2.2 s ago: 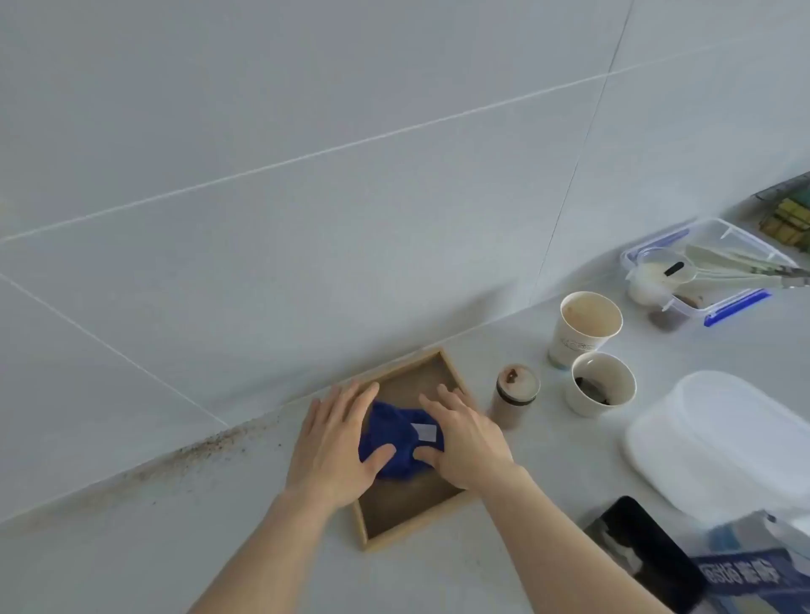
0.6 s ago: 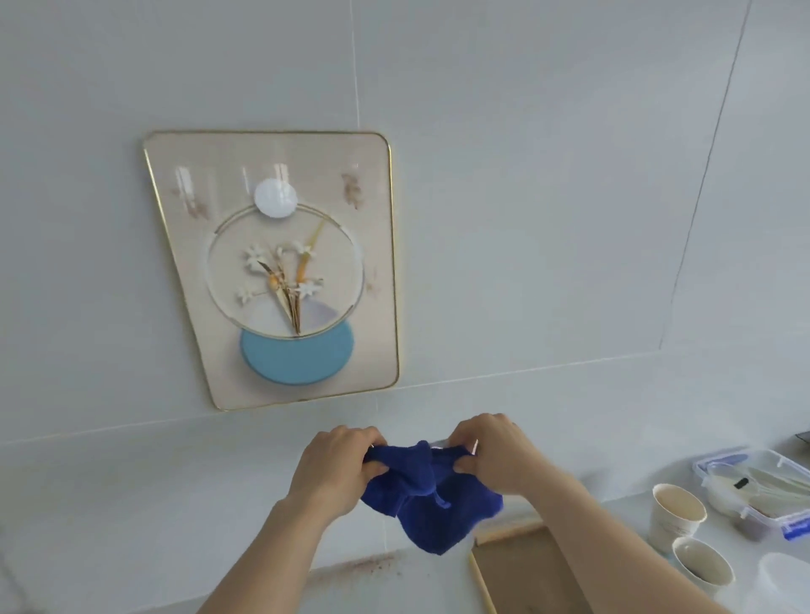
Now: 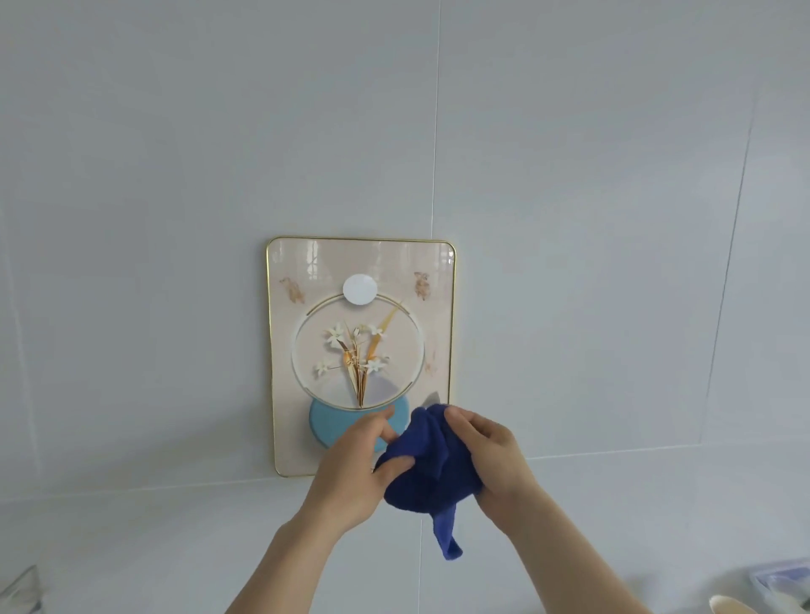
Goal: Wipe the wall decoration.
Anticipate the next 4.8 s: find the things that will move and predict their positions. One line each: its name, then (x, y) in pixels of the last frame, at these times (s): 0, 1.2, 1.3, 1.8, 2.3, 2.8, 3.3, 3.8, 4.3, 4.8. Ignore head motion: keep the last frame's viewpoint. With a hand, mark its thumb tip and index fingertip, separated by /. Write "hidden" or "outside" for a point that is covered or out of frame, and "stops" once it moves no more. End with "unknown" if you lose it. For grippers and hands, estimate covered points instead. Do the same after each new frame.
blue cloth: (432, 466) (444, 320) (439, 325) (434, 363) (450, 421) (433, 264) (420, 269) (428, 301) (458, 382) (461, 382)
left hand: (412, 451)/(402, 444) (399, 350)/(388, 309) (396, 349)/(386, 310) (395, 346)/(386, 308) (396, 346)/(387, 309) (393, 344)/(386, 308) (393, 344)/(385, 308) (393, 345)/(385, 309) (398, 347)/(387, 310) (376, 348)/(362, 311)
right hand: (447, 415)/(432, 423) (433, 326)/(437, 296) (421, 329)/(432, 302) (426, 368)/(423, 342) (465, 440)/(438, 414) (434, 258)/(435, 234) (417, 274)/(414, 255) (424, 311)/(416, 293) (475, 416)/(450, 398) (459, 341)/(448, 332)

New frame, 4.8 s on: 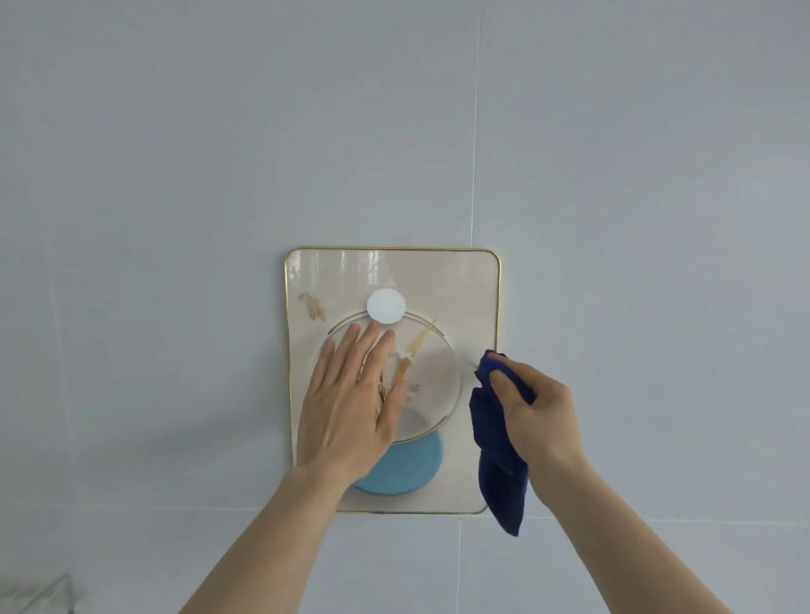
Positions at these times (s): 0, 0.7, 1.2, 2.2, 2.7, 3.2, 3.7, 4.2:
blue cloth: (500, 430) (319, 272) (313, 287) (324, 317) (338, 354) (358, 409) (390, 465) (416, 529)
left hand: (397, 379)/(384, 333) (301, 351)/(274, 306) (302, 353)/(284, 313) (300, 353)/(284, 312) (298, 352)/(286, 313) (300, 354)/(283, 313) (301, 355)/(282, 314) (277, 380)/(274, 341)
right hand: (501, 374)/(486, 364) (312, 277)/(304, 256) (310, 293)/(298, 270) (322, 323)/(300, 305) (331, 361)/(311, 347) (357, 409)/(326, 400) (359, 474)/(347, 473) (430, 543)/(406, 530)

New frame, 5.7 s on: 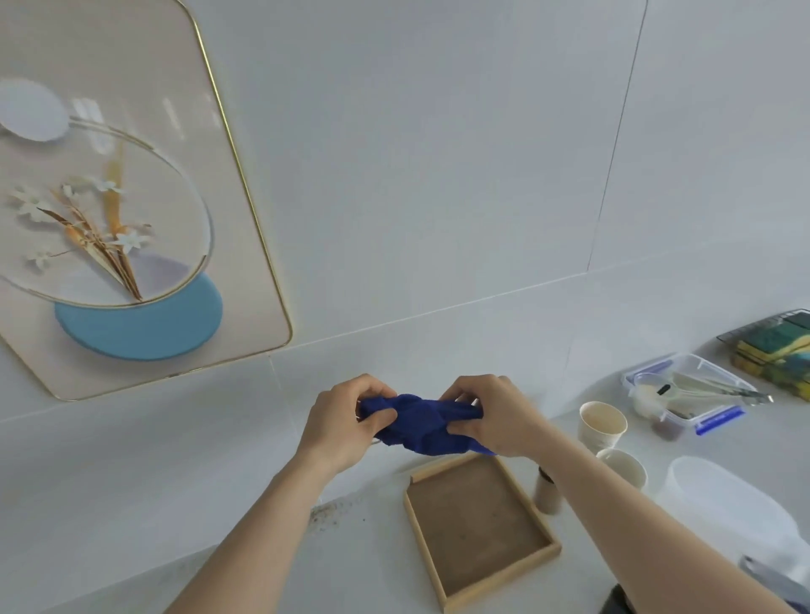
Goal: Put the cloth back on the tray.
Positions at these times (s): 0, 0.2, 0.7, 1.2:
blue cloth: (423, 424) (450, 448) (468, 503) (468, 534)
left hand: (388, 415)/(394, 403) (423, 440)/(426, 429) (444, 507)/(449, 494) (471, 568)/(441, 564)
right hand: (458, 426)/(443, 415) (487, 445)/(469, 435) (498, 505)/(482, 493) (470, 557)/(480, 505)

